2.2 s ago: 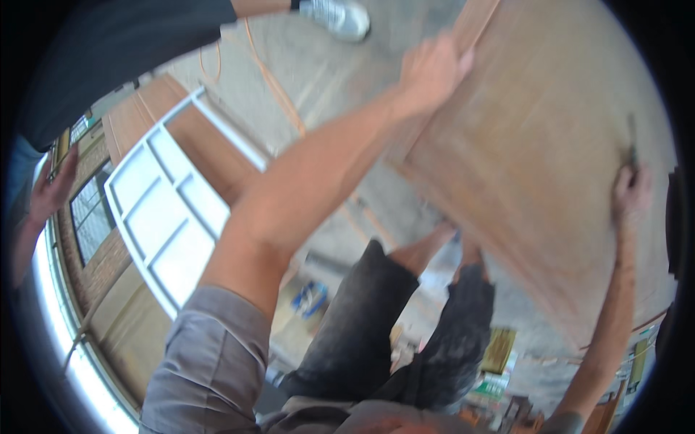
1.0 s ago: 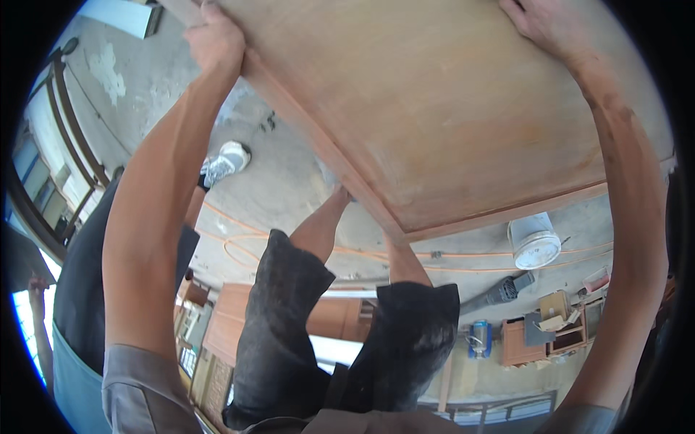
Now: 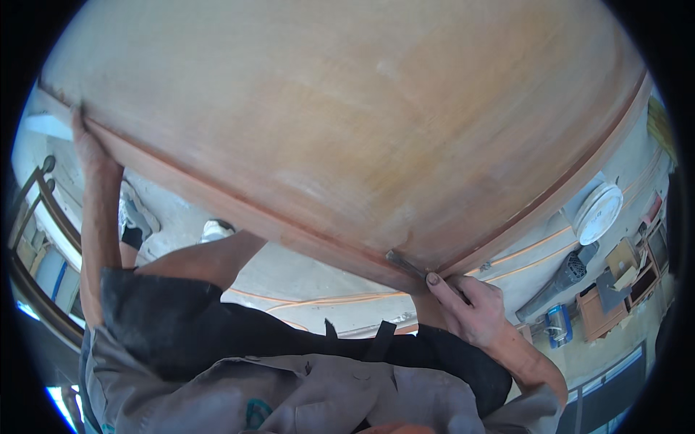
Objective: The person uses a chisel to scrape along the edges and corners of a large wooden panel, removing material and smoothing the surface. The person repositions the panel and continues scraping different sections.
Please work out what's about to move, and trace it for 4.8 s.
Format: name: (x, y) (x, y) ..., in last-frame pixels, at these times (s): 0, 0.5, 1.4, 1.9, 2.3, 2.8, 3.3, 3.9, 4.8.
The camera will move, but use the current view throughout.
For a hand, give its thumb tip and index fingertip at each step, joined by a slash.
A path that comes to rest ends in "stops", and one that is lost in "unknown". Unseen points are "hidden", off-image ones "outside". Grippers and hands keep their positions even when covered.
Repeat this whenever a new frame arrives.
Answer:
large framed wooden panel: (353, 87) (359, 105) (285, 74) stops
metal chisel with dark handle: (427, 275) (425, 275) (401, 261) (365, 240) (325, 222) (407, 263) (351, 233) (289, 200) (215, 161)
left hand: (78, 105)/(98, 96) (73, 110)/(86, 95) (75, 113)/(86, 100) (77, 114)/(93, 97) (78, 116)/(94, 100) (77, 116)/(92, 99) (76, 119)/(95, 101) (78, 118)/(104, 102) (83, 117)/(114, 96)
right hand: (439, 299)/(426, 275) (444, 294)/(429, 278) (424, 283)/(403, 262) (396, 268)/(368, 244) (362, 252)/(330, 223) (427, 284)/(405, 265) (383, 263)/(351, 239) (329, 233)/(292, 207) (255, 196)/(217, 164)

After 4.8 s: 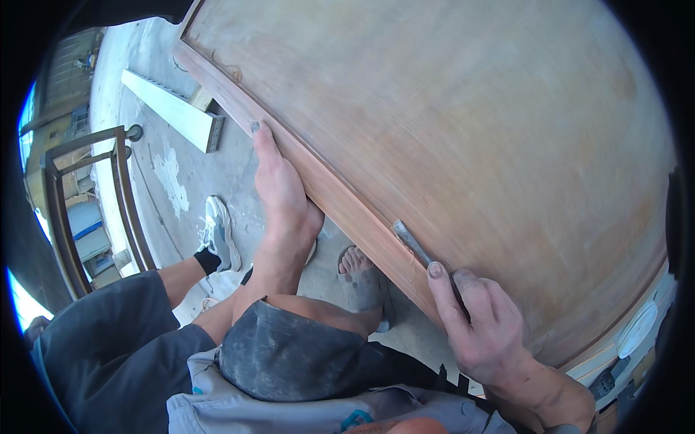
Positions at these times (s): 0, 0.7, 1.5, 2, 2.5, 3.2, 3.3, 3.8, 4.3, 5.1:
metal chisel with dark handle: (428, 264) (398, 229) (367, 195) (337, 165) (439, 245) (438, 271) (438, 271) (406, 235) (348, 175) (337, 158)
left hand: (259, 125)/(289, 125) (261, 130)/(292, 127) (260, 134)/(297, 131) (259, 136)/(300, 130) (256, 129)/(291, 123) (255, 132)/(289, 124) (254, 131)/(290, 124) (259, 133)/(294, 124) (260, 138)/(300, 128) (265, 137)/(314, 120)
right hand: (453, 305)/(439, 270) (428, 277)/(409, 234) (400, 248)/(381, 200) (374, 220)/(352, 170) (463, 288)/(446, 249) (459, 312)/(445, 274) (461, 313)/(446, 277) (436, 280)/(415, 238) (383, 227)/(358, 178) (371, 209)/(344, 158)

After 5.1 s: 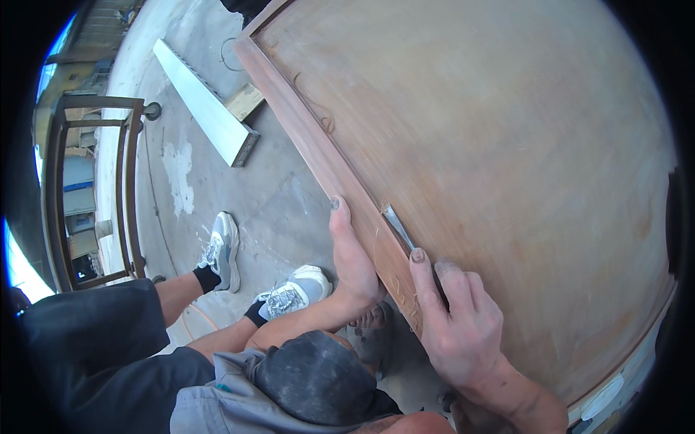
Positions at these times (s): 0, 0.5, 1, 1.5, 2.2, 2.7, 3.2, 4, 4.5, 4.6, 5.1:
metal chisel with dark handle: (414, 250) (380, 199) (400, 230) (383, 202) (330, 136) (323, 104) (510, 118) (616, 223) (593, 225) (607, 218) (602, 202)
left hand: (335, 198)/(379, 187) (329, 203)/(371, 193) (328, 208)/(368, 198) (327, 209)/(370, 192) (331, 211)/(371, 187) (343, 215)/(378, 179) (320, 189)/(345, 166) (321, 78)/(292, 56) (240, 67)/(233, 74) (249, 112)/(246, 120) (307, 58)/(293, 49)
right hand: (432, 302)/(425, 256) (405, 254)/(394, 207) (422, 281)/(411, 235) (406, 253)/(394, 206) (349, 191)/(342, 139) (346, 151)/(329, 104) (516, 144)/(526, 97) (613, 245)/(621, 212) (592, 244)/(600, 216) (605, 239)/(615, 210) (591, 224)/(593, 203)

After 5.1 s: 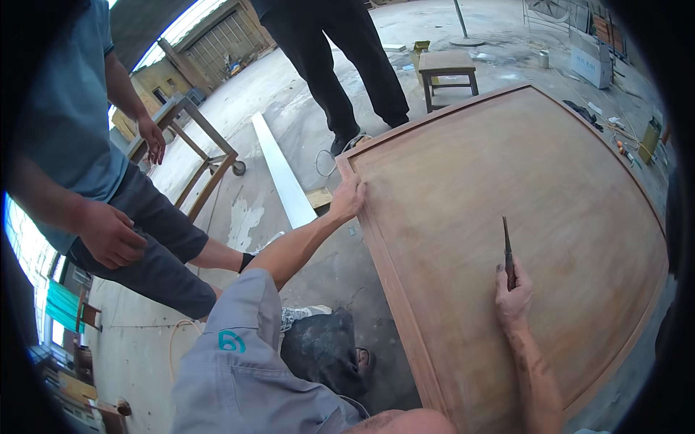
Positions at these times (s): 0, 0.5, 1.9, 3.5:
metal chisel with dark handle: (508, 255) (509, 257) (562, 331) (458, 389)
left hand: (364, 184)/(357, 177) (370, 165)/(349, 158) (382, 213)/(374, 219) (360, 196)/(339, 187)
right hand: (500, 268)/(504, 259) (501, 269)/(503, 265) (555, 340)/(568, 316) (461, 408)/(469, 383)

